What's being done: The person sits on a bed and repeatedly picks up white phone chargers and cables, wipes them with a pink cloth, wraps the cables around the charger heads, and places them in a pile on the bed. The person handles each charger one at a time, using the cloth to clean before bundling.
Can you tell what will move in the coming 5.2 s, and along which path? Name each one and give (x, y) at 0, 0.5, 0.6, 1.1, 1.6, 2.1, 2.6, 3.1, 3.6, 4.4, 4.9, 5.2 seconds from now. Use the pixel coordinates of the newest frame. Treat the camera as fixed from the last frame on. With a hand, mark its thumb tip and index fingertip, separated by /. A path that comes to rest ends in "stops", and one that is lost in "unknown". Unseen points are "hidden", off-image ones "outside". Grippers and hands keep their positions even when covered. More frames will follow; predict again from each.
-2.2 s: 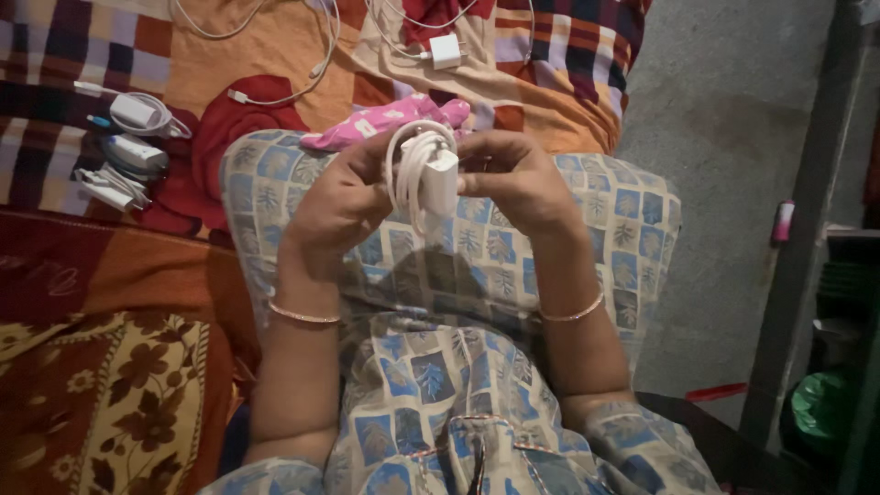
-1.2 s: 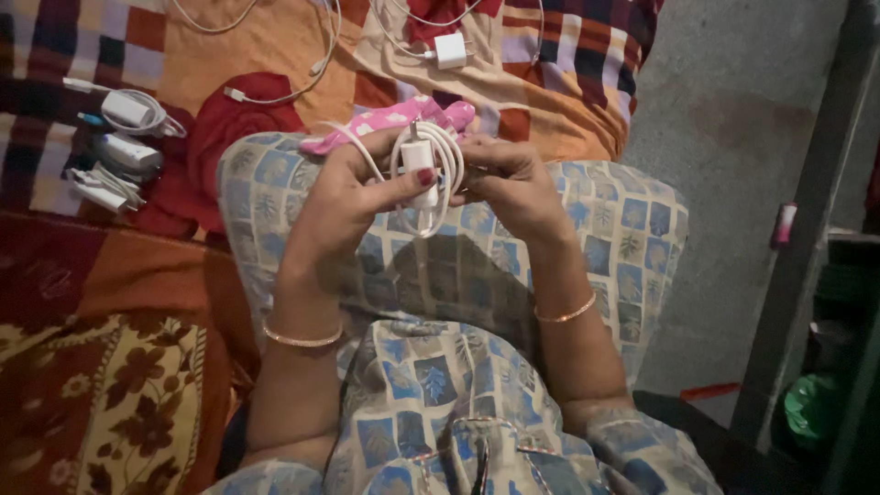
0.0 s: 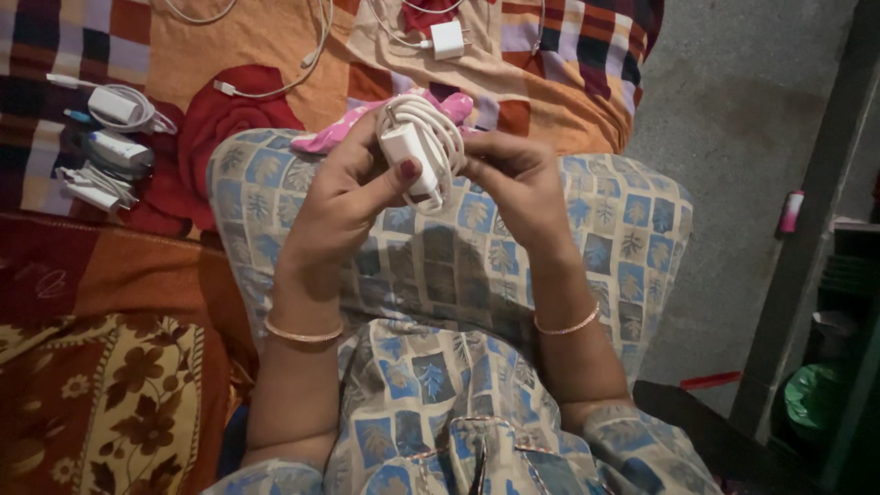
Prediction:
white charger with coiled cable: (418, 151) (425, 151) (420, 145) (430, 142) (439, 154) (397, 140) (391, 147) (372, 150) (203, 127) (101, 211) (83, 211) (83, 211)
white square charger head: (447, 40) (447, 40) (447, 40) (447, 40) (447, 40) (447, 40) (447, 40) (447, 40) (447, 40) (448, 40) (439, 66) (360, 145)
white charging cable: (403, 25) (403, 25) (403, 25) (403, 25) (403, 25) (403, 25) (403, 25) (403, 25) (403, 25) outside outside (376, 35)
left hand: (413, 161)/(420, 103) (428, 170)/(429, 108) (429, 166)/(422, 103) (440, 164)/(421, 107) (444, 175)/(425, 87) (407, 155)/(393, 79) (410, 166)/(402, 91) (377, 155)/(351, 80) (211, 114)/(171, 76) (108, 201)/(90, 202) (261, 112)/(241, 81) (393, 152)/(381, 112)
right hand: (458, 164)/(448, 146) (448, 169)/(448, 129) (443, 159)/(450, 126) (450, 161)/(457, 126) (461, 173)/(461, 123) (428, 171)/(425, 144) (427, 182)/(414, 145) (400, 178)/(407, 178) (344, 192)/(336, 160) (455, 59)/(456, 36) (445, 39)/(436, 40) (401, 133)/(408, 83)

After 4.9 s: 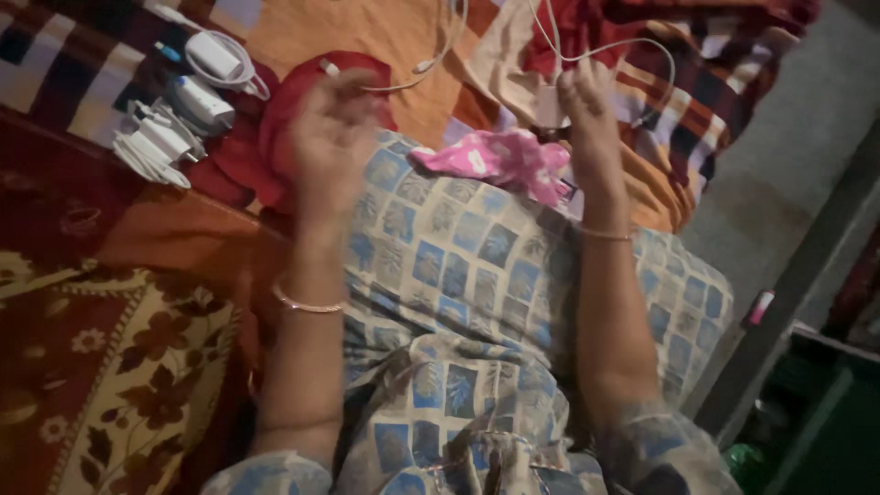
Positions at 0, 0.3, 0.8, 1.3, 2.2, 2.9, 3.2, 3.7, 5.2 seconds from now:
white square charger head: (550, 106) (477, 174) (492, 271) (409, 176) (565, 328) (541, 291) (537, 300) (592, 400) (567, 236)
white charging cable: (584, 52) (627, 116) (645, 140) (640, 190) stops
pink floral cloth: (502, 161) (502, 161) (502, 161) (522, 155) (590, 253) (549, 324) (543, 331) (589, 231) (517, 235)
left hand: (379, 109)/(369, 72) (505, 188)/(498, 142) (515, 262)/(483, 221) (423, 184)/(408, 135) (544, 246)/(567, 245) (529, 235)/(538, 262) (517, 241)/(519, 278) (581, 307)/(585, 312) (537, 254)/(533, 195)
right hand: (567, 83)/(551, 78) (502, 164)/(522, 117) (555, 130)/(539, 135) (456, 152)/(451, 129) (593, 277)/(606, 275) (544, 325)/(570, 332) (539, 333)/(553, 340) (616, 234)/(633, 230) (544, 275)/(553, 258)

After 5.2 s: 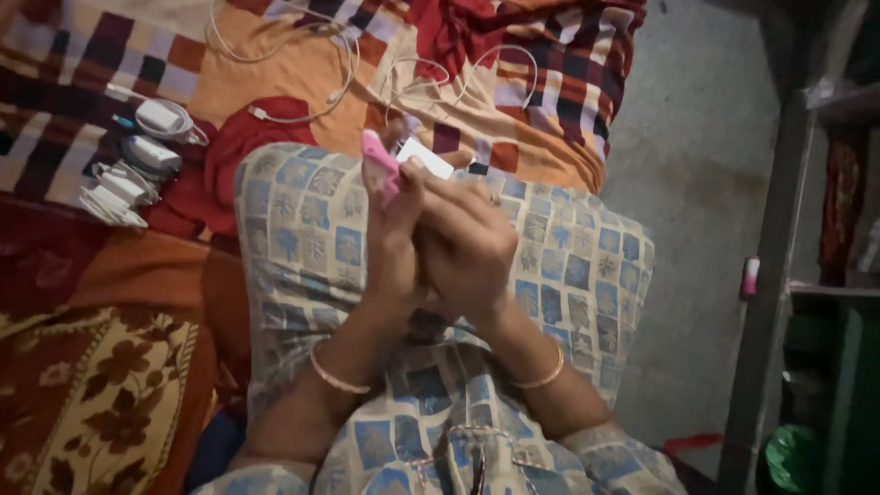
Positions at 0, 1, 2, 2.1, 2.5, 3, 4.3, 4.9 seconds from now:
white square charger head: (425, 161) (371, 192) (400, 177) (393, 182) (400, 196) (429, 207) (396, 238) (437, 268)
pink floral cloth: (382, 168) (434, 264) (432, 226) (431, 236) (437, 247) (435, 283) (454, 292) (609, 264)
left hand: (407, 183)/(404, 145) (344, 140)/(378, 155) (361, 159)/(412, 150) (343, 158)/(393, 145) (358, 168)/(395, 167) (408, 184)/(439, 183) (429, 253)/(427, 264) (484, 170)/(480, 166)
right hand: (427, 208)/(421, 184) (446, 236)/(442, 208) (452, 207)/(439, 182) (439, 220)/(423, 203) (440, 219)/(443, 197) (448, 230)/(422, 227) (468, 258)/(457, 253) (651, 199)/(652, 192)

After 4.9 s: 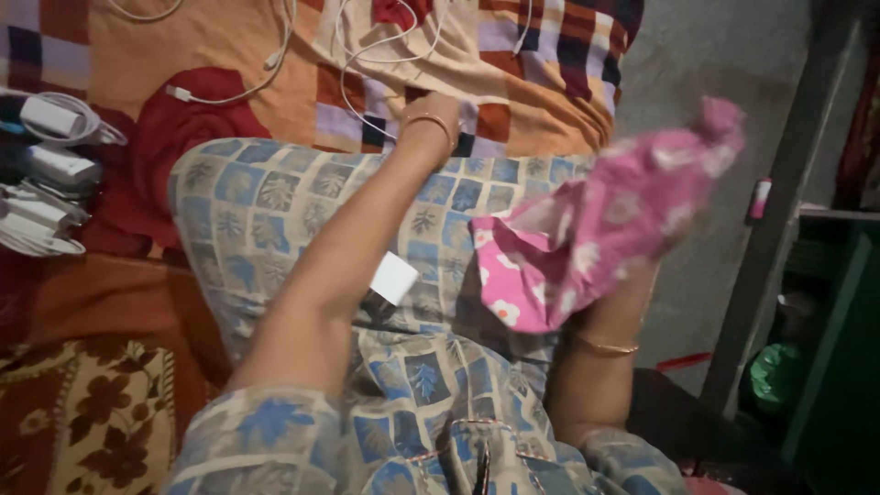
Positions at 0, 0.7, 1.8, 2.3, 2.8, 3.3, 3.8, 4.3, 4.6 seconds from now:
white charging cable: (378, 58) (411, 74) (390, 115) (268, 159) (389, 154) (287, 152) (240, 167) (407, 226) (297, 166)
pink floral cloth: (598, 227) (465, 223) (431, 275) (475, 236) (465, 249) (460, 264) (487, 221) (456, 254) (485, 222)
left hand: (455, 124)/(451, 120) (437, 164)/(436, 147) (249, 126)/(248, 106) outside (431, 175)/(425, 156) (199, 94)/(203, 94) outside (439, 181)/(428, 182) (257, 148)/(268, 165)
right hand: (646, 152)/(648, 142) (470, 139)/(454, 130) (359, 200)/(360, 185) (464, 149)/(475, 130) (450, 157)/(453, 142) (436, 180)/(432, 169) (509, 142)/(512, 131) (454, 165)/(451, 159) (509, 136)/(512, 123)

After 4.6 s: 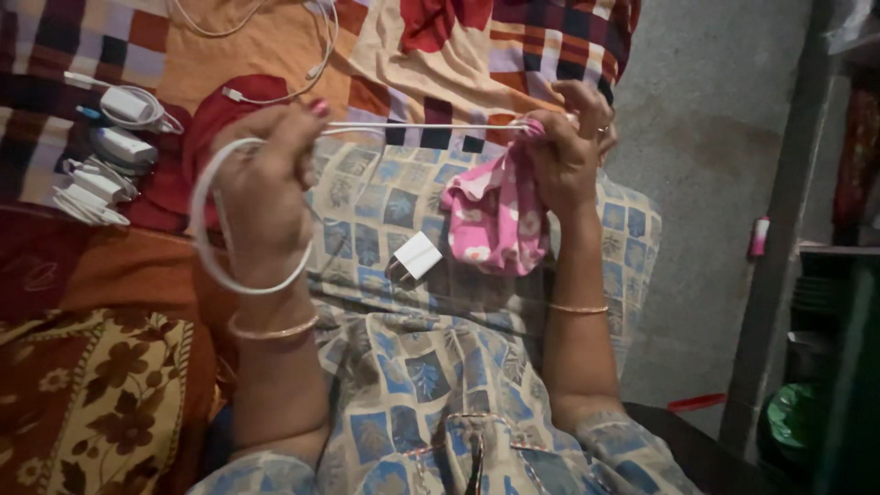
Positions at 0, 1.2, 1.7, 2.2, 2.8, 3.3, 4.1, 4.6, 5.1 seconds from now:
white square charger head: (417, 256) (417, 256) (417, 256) (417, 256) (417, 256) (422, 231) (409, 209) (431, 215) (418, 145)
white charging cable: (344, 127) (427, 154) (362, 154) (379, 153) (396, 175) (456, 144) (459, 144) (429, 137) (416, 87)
pink floral cloth: (498, 209) (485, 203) (482, 201) (463, 241) (508, 180) (491, 173) stops
left hand: (310, 111)/(318, 126) (448, 120)/(399, 55) (386, 112)/(328, 71) (413, 121)/(371, 63) (450, 185)/(389, 58) (432, 257)/(430, 219) (417, 255)/(431, 179) (422, 254)/(448, 200) (401, 140)/(404, 91)
right hand: (522, 131)/(525, 118) (503, 156)/(502, 115) (523, 116)/(505, 103) (436, 168)/(426, 157) (439, 148)/(432, 138) (535, 148)/(526, 143) (458, 217)/(448, 208) (492, 172)/(494, 148) (407, 220)/(402, 208)

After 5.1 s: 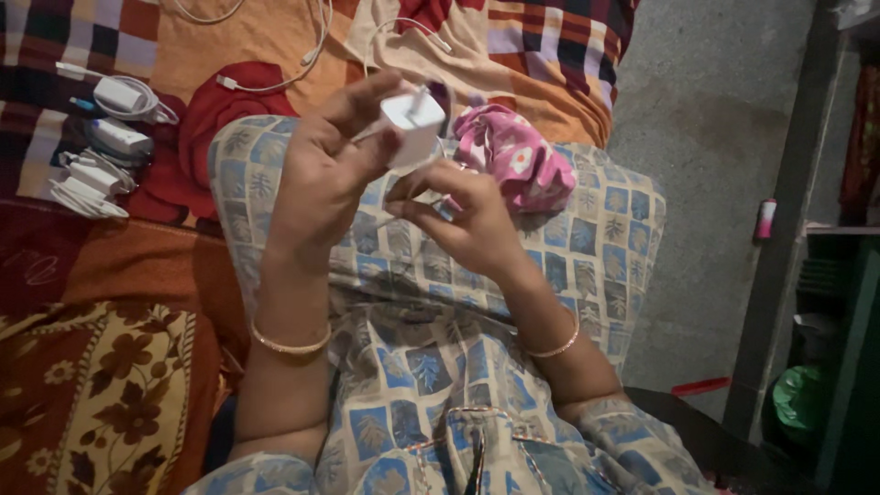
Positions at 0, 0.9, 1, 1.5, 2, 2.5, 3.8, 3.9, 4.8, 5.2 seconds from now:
white square charger head: (413, 127) (143, 68) (267, 78) (418, 144) (382, 122) (399, 176) (406, 185) (408, 170) (405, 194) (404, 181)
white charging cable: (413, 69) (343, 196) (390, 227) (448, 113) (413, 155) (442, 134) (447, 153) (437, 150) (430, 165) (418, 197)
left hand: (397, 124)/(400, 73) (101, 84)/(124, 51) (233, 87)/(241, 49) (409, 156)/(411, 107) (347, 124)/(369, 88) (395, 176)/(419, 135) (399, 175)/(422, 148) (396, 174)/(417, 137) (385, 161)/(410, 139) (383, 150)/(413, 139)
right hand: (406, 208)/(401, 196) (488, 133)/(490, 97) (439, 164)/(443, 113) (458, 140)/(452, 110) (411, 197)/(405, 178) (454, 154)/(468, 154) (461, 150)/(471, 138) (450, 150)/(465, 155) (477, 136)/(463, 143) (444, 190)/(429, 178)

